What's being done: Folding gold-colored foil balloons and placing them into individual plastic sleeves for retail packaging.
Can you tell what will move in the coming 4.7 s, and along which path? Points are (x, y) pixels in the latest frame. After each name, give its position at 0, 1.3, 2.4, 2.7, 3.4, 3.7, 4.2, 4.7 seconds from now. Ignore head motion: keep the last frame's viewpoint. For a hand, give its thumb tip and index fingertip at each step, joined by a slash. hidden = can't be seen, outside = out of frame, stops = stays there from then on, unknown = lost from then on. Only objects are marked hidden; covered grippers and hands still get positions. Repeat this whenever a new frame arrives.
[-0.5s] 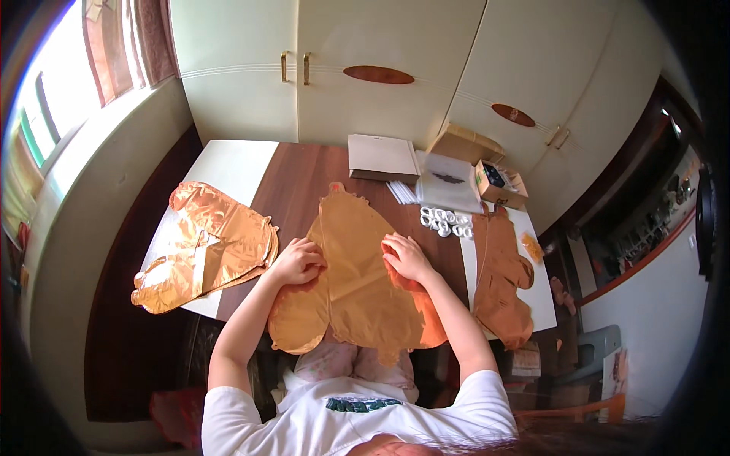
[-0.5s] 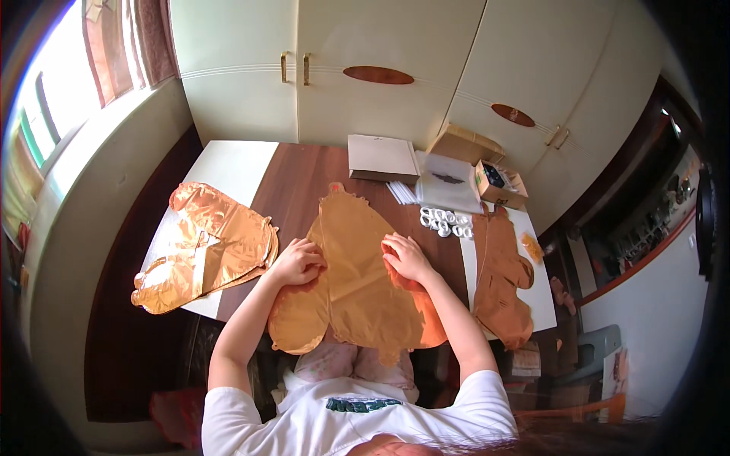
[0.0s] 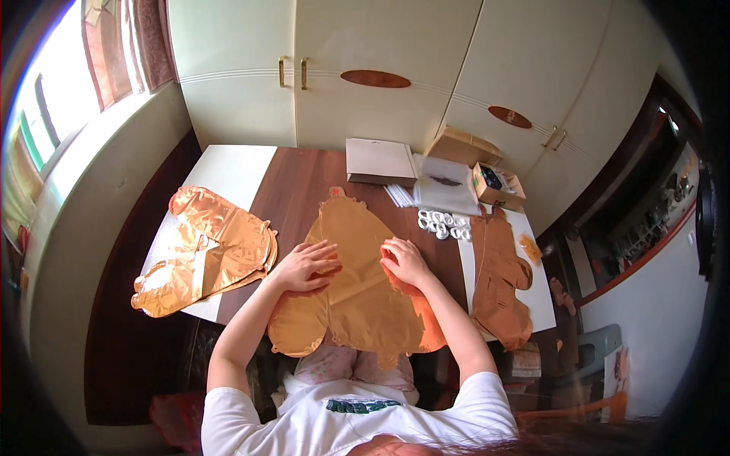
left hand: (326, 278)/(336, 262) (326, 283)/(336, 263) (323, 274)/(323, 258) (323, 275)/(323, 258) (326, 279)/(324, 258) (326, 280)/(328, 258) (324, 277)/(326, 258) (370, 278)/(376, 267)
right hand: (381, 261)/(383, 246) (391, 247)/(399, 243) (385, 268)/(382, 253) (380, 267)/(377, 247) (376, 273)/(375, 240) (375, 274)/(373, 242) (374, 276)/(372, 241) (373, 282)/(368, 238)

